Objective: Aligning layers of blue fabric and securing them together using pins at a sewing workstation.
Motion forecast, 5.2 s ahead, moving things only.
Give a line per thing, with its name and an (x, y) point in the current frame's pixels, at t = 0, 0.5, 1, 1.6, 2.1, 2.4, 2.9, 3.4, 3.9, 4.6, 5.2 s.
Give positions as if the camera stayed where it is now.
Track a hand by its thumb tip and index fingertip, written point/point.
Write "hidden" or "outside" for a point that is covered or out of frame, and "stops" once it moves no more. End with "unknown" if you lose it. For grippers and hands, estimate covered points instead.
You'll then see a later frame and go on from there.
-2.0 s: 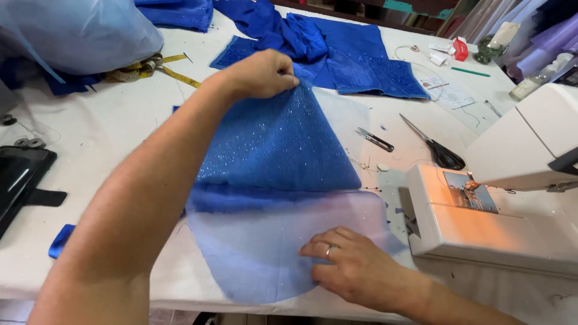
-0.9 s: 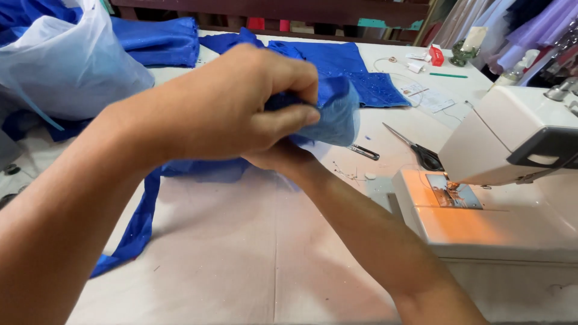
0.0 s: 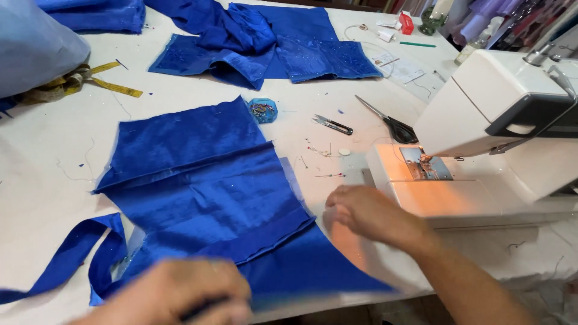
blue satin and glitter tulle garment panel: (201, 209) (177, 200) (186, 196) (190, 198) (175, 203) (173, 202) (173, 203) (175, 202) (174, 202) (174, 203) (182, 195)
sewing pin: hidden hidden (322, 157) (279, 110) (236, 119) (229, 123) (233, 124) (227, 129) hidden hidden hidden
right hand: (335, 218)/(327, 204) (351, 179)/(352, 180) (330, 158)/(319, 158) (292, 113)/(284, 107) (238, 117)/(235, 112) (234, 123)/(233, 117) (239, 125)/(237, 120) (231, 131)/(231, 127) (236, 130)/(235, 130) (235, 136)/(231, 135) (300, 170)/(311, 173)

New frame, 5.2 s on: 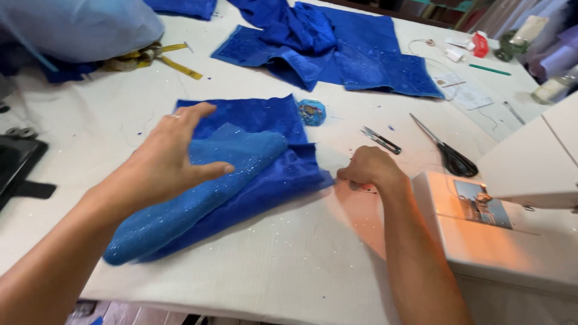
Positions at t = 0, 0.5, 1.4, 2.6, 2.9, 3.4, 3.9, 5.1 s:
blue satin and glitter tulle garment panel: (230, 182) (230, 182) (227, 161) (227, 163) (225, 166) (222, 167) (217, 168) (221, 178)
sewing pin: hidden hidden (143, 219) (159, 225) (155, 223) (156, 230) hidden (175, 244)
left hand: (224, 170)/(210, 115) (144, 278)/(125, 284) (140, 188)/(141, 188) (143, 229)/(133, 192) (145, 231)/(135, 191) (142, 245)/(148, 199) (143, 243)/(151, 226) (109, 240)/(127, 233)
right hand: (343, 179)/(354, 185) (341, 176)/(343, 187) (145, 213)/(137, 216) (166, 224)/(160, 224) (163, 224)/(157, 224) (166, 226)/(163, 229) (165, 235)/(161, 231) (350, 169)/(337, 168)

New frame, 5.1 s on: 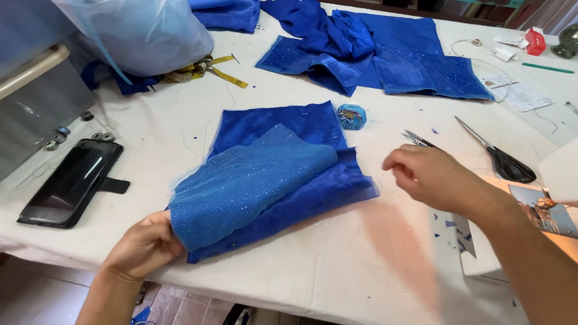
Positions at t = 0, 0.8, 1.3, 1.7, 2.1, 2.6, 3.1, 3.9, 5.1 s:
sewing pin: (382, 172) (286, 206) (293, 202) (286, 211) hidden hidden hidden hidden hidden
left hand: (177, 232)/(192, 226) (193, 199)/(206, 202) (198, 204)/(210, 204) (187, 187)/(203, 185) (178, 188)/(196, 183) (232, 242)/(238, 223) (291, 267)/(273, 228) (287, 261)/(272, 232) (359, 268)/(329, 220)
right hand: (399, 173)/(384, 172) (301, 206)/(298, 208) (303, 199)/(304, 203) (300, 210)/(301, 213) (298, 205)/(298, 209) (294, 206)/(291, 213) (290, 213)/(288, 221) (324, 200)/(309, 198) (318, 199)/(315, 206)

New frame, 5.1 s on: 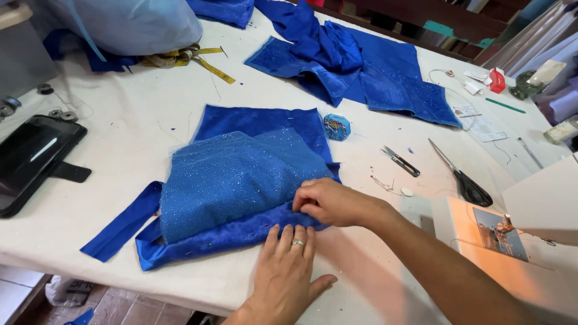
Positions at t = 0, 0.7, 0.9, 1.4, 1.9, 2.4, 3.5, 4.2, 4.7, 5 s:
blue satin and glitter tulle garment panel: (248, 185) (243, 187) (242, 186) (242, 187) (242, 188) (244, 188) (241, 188) (237, 185) (247, 184) (277, 128)
left hand: (335, 277)/(309, 227) (323, 273)/(295, 228) (323, 272)/(295, 227) (323, 270)/(295, 228) (322, 270)/(295, 228) (323, 269)/(296, 228) (323, 280)/(300, 239) (305, 246)/(303, 248) (329, 283)/(303, 245) (311, 267)/(301, 230)
right hand: (301, 206)/(297, 213) (313, 208)/(309, 213) (313, 207)/(311, 215) (312, 207)/(307, 212) (309, 209)/(304, 214) (305, 215)/(301, 218) (252, 152)/(258, 123) (229, 157)/(245, 133) (251, 123)/(257, 121) (312, 52)/(317, 43)

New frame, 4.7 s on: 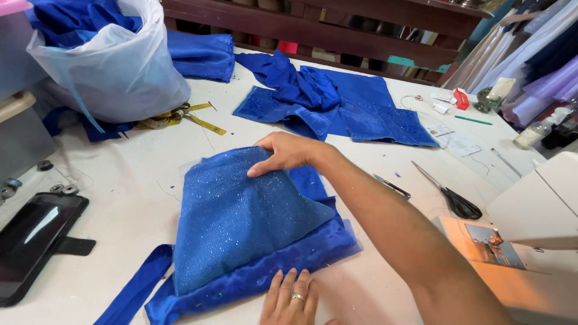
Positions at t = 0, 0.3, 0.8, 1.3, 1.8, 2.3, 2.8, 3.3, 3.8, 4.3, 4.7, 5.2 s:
blue satin and glitter tulle garment panel: (253, 230) (275, 176) (319, 131) (333, 128) (276, 146) (220, 248) (222, 241) (223, 237) (224, 239) (225, 238) (225, 239) (221, 243)
left hand: (345, 319)/(313, 282) (324, 305)/(309, 268) (256, 183)/(221, 172) (241, 169)/(217, 154) (152, 114)/(137, 120) (155, 162)/(153, 154) (317, 246)/(293, 213) (355, 252)/(331, 205) (364, 250)/(341, 206) (364, 249)/(341, 206) (365, 250)/(342, 206) (310, 243)/(291, 212)
right hand: (250, 174)/(255, 170) (298, 109)/(301, 99) (394, 57)/(404, 53) (407, 64)/(418, 61) (402, 121)/(414, 137) (347, 238)/(359, 247) (355, 242)/(367, 252) (356, 238)/(371, 252) (358, 239)/(370, 253) (358, 239)/(370, 252) (358, 239)/(370, 253) (362, 239)/(366, 245)

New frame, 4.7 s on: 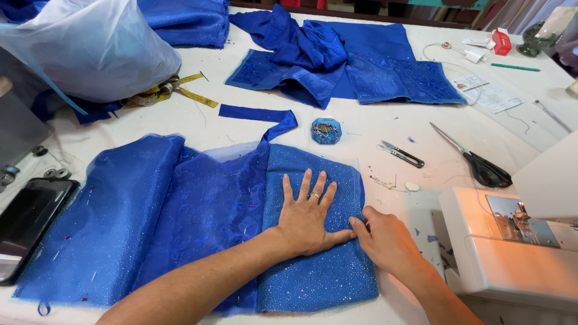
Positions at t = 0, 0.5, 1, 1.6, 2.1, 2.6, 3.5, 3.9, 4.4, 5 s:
blue satin and glitter tulle garment panel: (208, 221) (204, 227) (197, 241) (144, 211) (102, 156) (190, 228) (218, 257) (213, 262) (217, 259) (214, 254)
sewing pin: hidden hidden hidden hidden hidden hidden hidden (330, 148) (277, 186) (274, 188)
left hand: (356, 232)/(335, 182) (285, 229)/(270, 193) outside/(213, 289) (113, 280)/(106, 266) outside (110, 175)/(102, 171) (243, 161)/(218, 181) (251, 186)/(231, 179) (265, 183)/(262, 175) (272, 177)/(271, 168)
right hand: (352, 219)/(366, 233) (356, 219)/(363, 225) (370, 233)/(349, 231) (271, 87)/(253, 85) (284, 31)/(274, 19) (333, 143)/(339, 142) (369, 175)/(373, 173) (333, 153)/(335, 149) (278, 187)/(282, 185) (277, 196)/(278, 192)

